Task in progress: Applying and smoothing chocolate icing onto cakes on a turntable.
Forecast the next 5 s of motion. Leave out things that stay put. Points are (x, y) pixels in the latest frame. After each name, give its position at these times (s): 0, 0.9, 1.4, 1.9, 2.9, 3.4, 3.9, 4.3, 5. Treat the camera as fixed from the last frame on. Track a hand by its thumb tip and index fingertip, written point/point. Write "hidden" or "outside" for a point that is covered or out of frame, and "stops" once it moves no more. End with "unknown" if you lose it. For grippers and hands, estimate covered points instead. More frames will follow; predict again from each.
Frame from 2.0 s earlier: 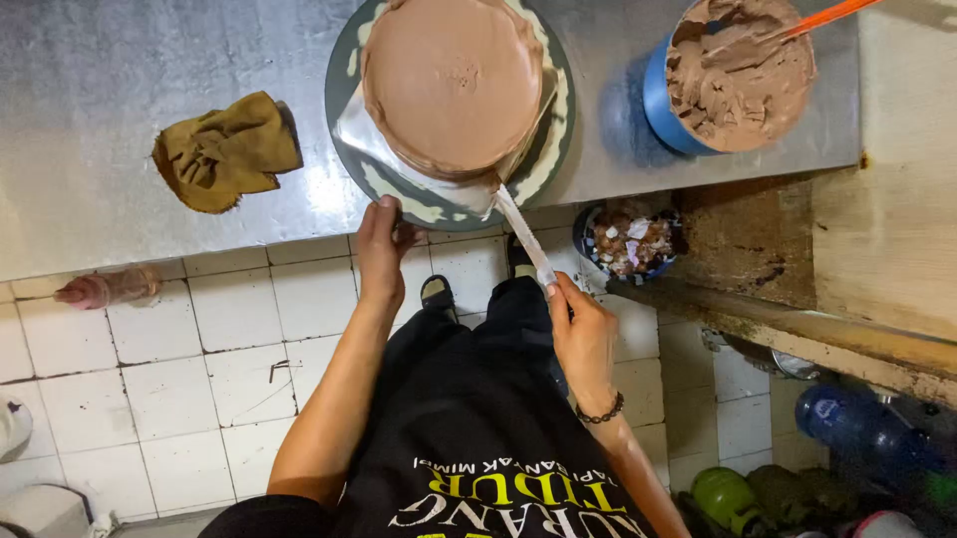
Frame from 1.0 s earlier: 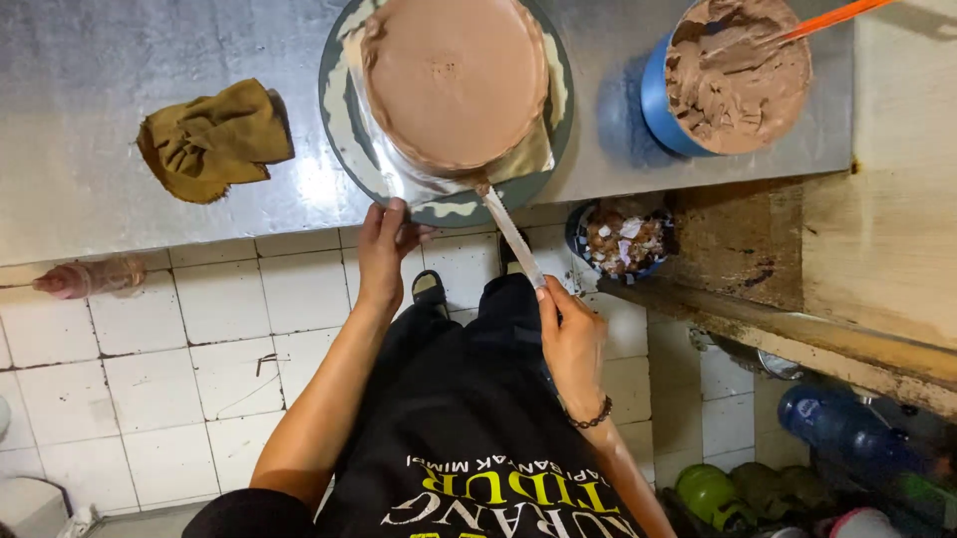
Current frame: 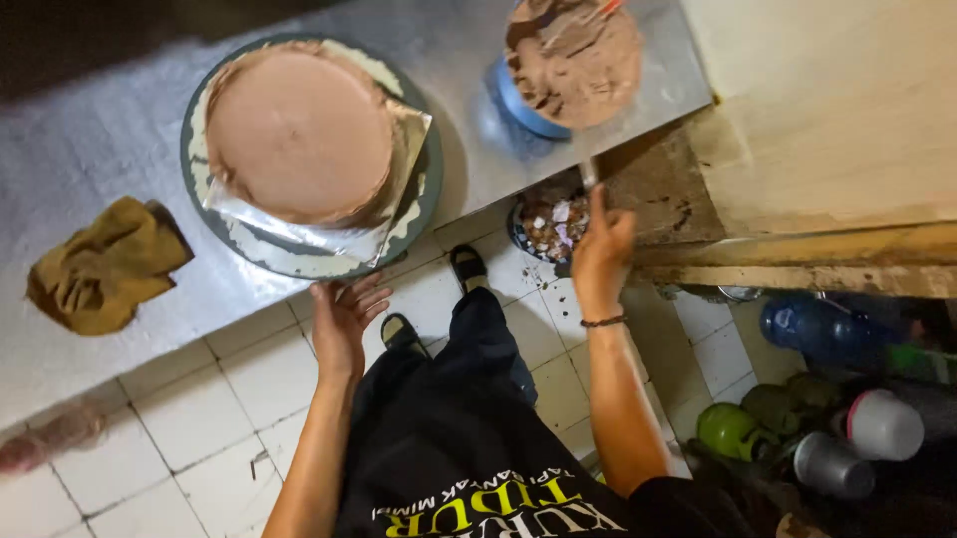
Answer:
chocolate iced cake on silver board: (299, 131) (315, 134) (322, 143) (320, 139) (288, 157) (315, 138) (310, 136) (310, 137) (275, 149)
round gray-green turntable: (311, 157) (321, 157) (327, 163) (326, 160) (308, 176) (322, 162) (320, 160) (318, 162) (296, 169)
metal icing spatula with black handle: (589, 175) (461, 163) (426, 162) (450, 196) (604, 227) (465, 182) (414, 176) (397, 193) (605, 193)
left hand: (307, 285)/(348, 278) (310, 270)/(294, 253) (301, 272)/(290, 254) (298, 271)/(286, 253) (307, 295)/(320, 300) (284, 269)/(272, 254) (289, 274)/(282, 257) (293, 277)/(288, 260) (290, 284)/(294, 274)
right hand: (587, 233)/(595, 185) (497, 226)/(470, 182) (469, 225)/(437, 182) (484, 246)/(466, 193) (621, 298)/(617, 243) (490, 246)/(472, 203) (449, 240)/(427, 197) (429, 261)/(405, 208) (610, 262)/(609, 208)

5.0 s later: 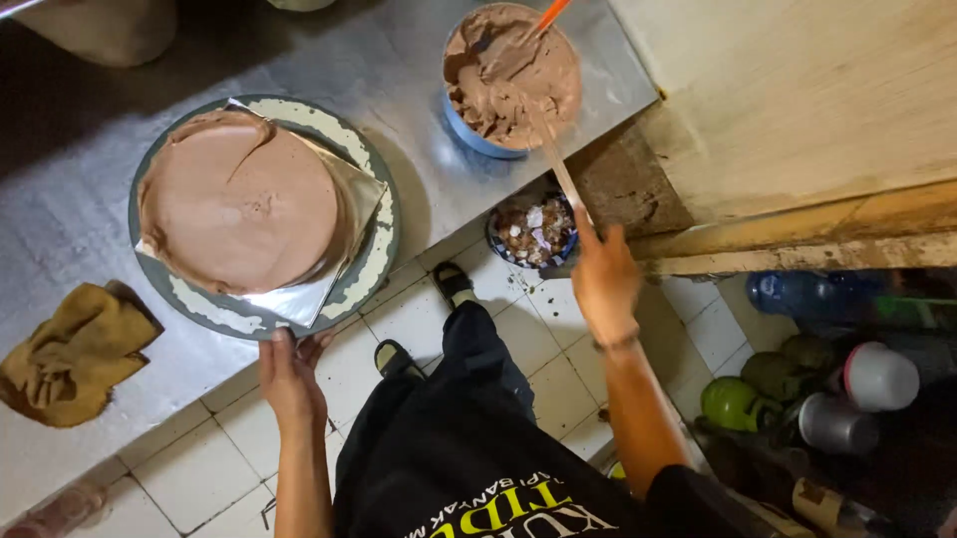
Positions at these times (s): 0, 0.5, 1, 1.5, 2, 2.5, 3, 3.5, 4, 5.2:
chocolate iced cake on silver board: (239, 202) (278, 186) (276, 187) (275, 185) (281, 189) (242, 217) (255, 204) (281, 193) (273, 188) (231, 224)
round gray-green turntable: (263, 218) (287, 208) (284, 209) (282, 209) (288, 211) (266, 233) (270, 225) (286, 214) (278, 208) (253, 235)
metal icing spatula with black handle: (571, 193) (463, 214) (390, 203) (366, 217) (497, 194) (544, 156) (563, 244) (407, 215) (372, 220) (540, 153)
left hand: (275, 331)/(278, 319) (238, 315)/(231, 306) (251, 320)/(245, 306) (257, 321)/(255, 306) (235, 349)/(248, 326) (247, 350)/(274, 334) (234, 340)/(238, 317) (250, 324)/(242, 309) (258, 323)/(254, 309) (228, 364)/(254, 335)
right hand: (587, 259)/(578, 207) (497, 269)/(478, 226) (428, 260)/(401, 218) (408, 278)/(380, 235) (530, 244)/(517, 216) (539, 204)/(540, 171) (590, 315)/(575, 262) (445, 269)/(419, 233) (414, 278)/(386, 238) (546, 204)/(542, 168)

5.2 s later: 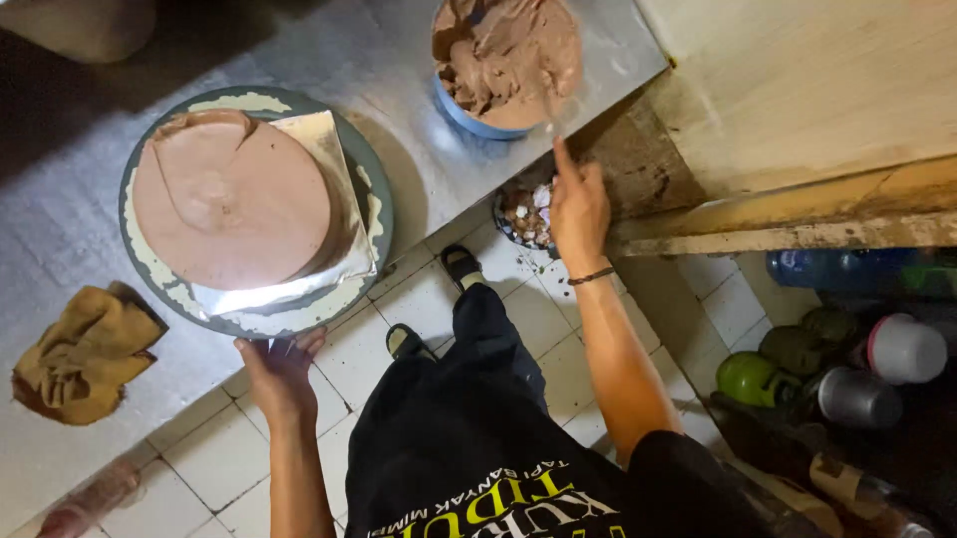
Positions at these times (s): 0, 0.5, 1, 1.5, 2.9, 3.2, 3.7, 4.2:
chocolate iced cake on silver board: (233, 202) (235, 213) (294, 180) (290, 178) (274, 188) (267, 193) (283, 184) (287, 179)
round gray-green turntable: (256, 214) (256, 221) (298, 193) (290, 192) (284, 199) (277, 205) (288, 196) (291, 192)
metal icing spatula with black handle: (553, 127) (557, 206) (494, 200) (406, 190) (576, 144) (590, 240) (425, 190) (377, 199)
left hand: (233, 344)/(260, 314) (240, 359)/(282, 327) (252, 305)/(244, 291) (276, 311)/(272, 294) (283, 315)/(309, 316) (272, 317)/(282, 302) (249, 307)/(237, 290) (257, 307)/(246, 289)
right hand: (558, 182)/(555, 143) (574, 246)/(566, 211) (522, 266)/(507, 222) (448, 247)/(422, 207) (589, 208)/(581, 157) (610, 299)/(598, 253) (465, 251)/(441, 205) (423, 259)/(391, 217)

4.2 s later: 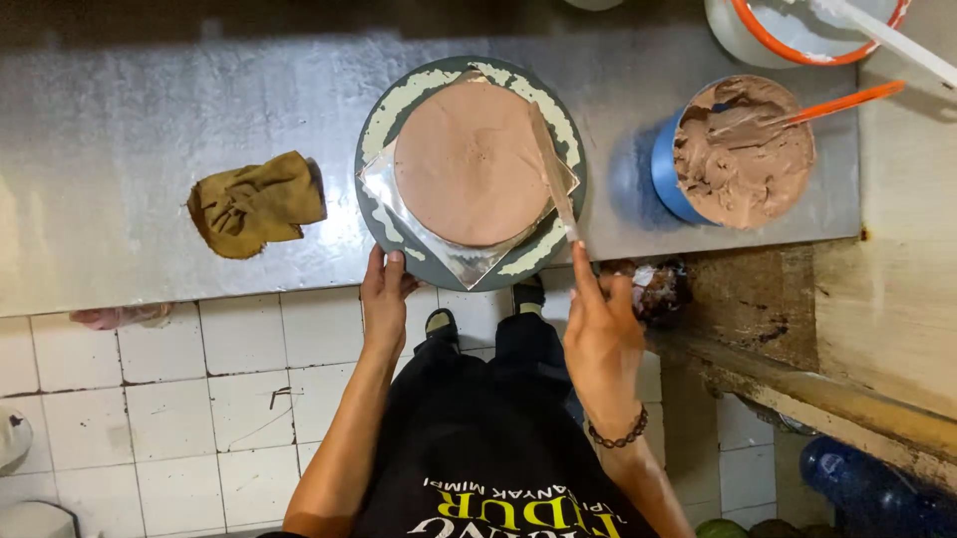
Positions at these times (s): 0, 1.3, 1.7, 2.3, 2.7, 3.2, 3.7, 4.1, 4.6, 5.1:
chocolate iced cake on silver board: (474, 163) (491, 148) (457, 166) (469, 151) (471, 151) (475, 153) (468, 150) (470, 147) (484, 154) (469, 155)
round gray-green turntable: (471, 175) (486, 163) (451, 180) (465, 165) (469, 166) (473, 167) (463, 167) (465, 164) (477, 170) (464, 169)
metal icing spatula with black handle: (568, 224) (719, 220) (685, 326) (582, 209) (554, 204) (563, 219) (576, 194) (561, 199) (513, 268) (578, 193)
left hand: (394, 254)/(387, 234) (404, 252)/(427, 246) (402, 272)/(410, 278) (383, 244)/(383, 226) (387, 248)/(388, 229) (401, 250)/(380, 234) (379, 234)/(369, 215) (383, 238)/(374, 217) (369, 211)/(358, 188) (365, 225)/(351, 201)
right hand: (575, 294)/(574, 245) (710, 253)/(708, 234) (668, 380)/(681, 340) (584, 276)/(586, 228) (564, 269)/(560, 222) (576, 284)/(572, 235) (592, 257)/(582, 211) (574, 264)/(568, 217) (541, 310)/(525, 264) (593, 254)/(586, 208)

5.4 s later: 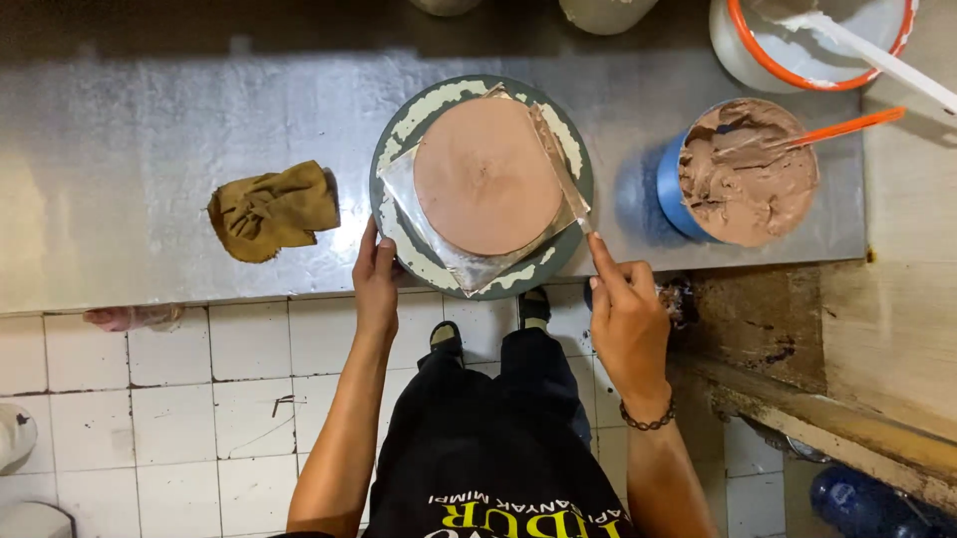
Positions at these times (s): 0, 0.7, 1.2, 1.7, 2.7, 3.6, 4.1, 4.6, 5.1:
metal icing spatula with black handle: (582, 218) (709, 301) (717, 260) (717, 345) hidden (611, 207) stops
mustard-brown cloth: (272, 209) (272, 209) (272, 209) (272, 209) (400, 364) (540, 386) (585, 362) (499, 388) (589, 342)
left hand: (384, 240)/(371, 214) (370, 261)/(380, 246) (359, 261)/(368, 246) (337, 235)/(324, 213) (412, 363)/(413, 354) (541, 411)/(527, 374) (512, 393)/(510, 392) (485, 370)/(492, 372) (435, 314)/(434, 300)
right hand: (597, 279)/(589, 234) (702, 325)/(712, 306) (694, 325)/(709, 282) (705, 375)/(714, 354) unknown

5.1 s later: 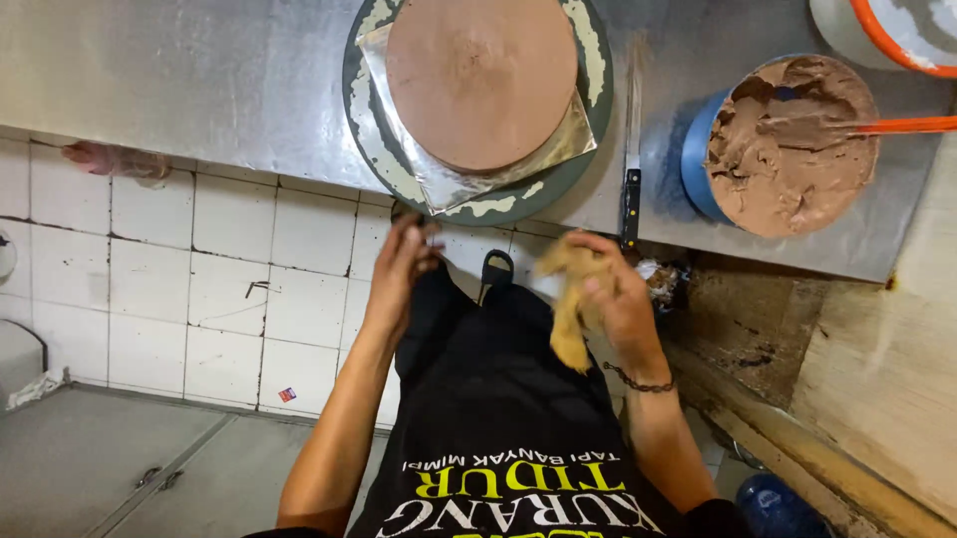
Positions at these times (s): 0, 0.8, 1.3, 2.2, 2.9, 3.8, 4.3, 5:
mustard-brown cloth: (574, 294) (538, 210) (476, 251) (534, 235) (459, 220) (522, 245) (466, 267) (575, 245)
left hand: (414, 231)/(418, 217) (424, 196)/(389, 179) (437, 201)/(406, 184) (409, 197)/(412, 192) (437, 206)/(433, 201) (415, 200)/(413, 192) (396, 200)/(412, 196) (383, 183)/(383, 175)
right hand: (575, 281)/(572, 291) (544, 177)/(544, 163) (469, 228)/(458, 201) (531, 196)/(539, 184) (455, 224)/(459, 183) (469, 228)/(469, 185) (471, 223)/(461, 197) (517, 209)/(516, 193)

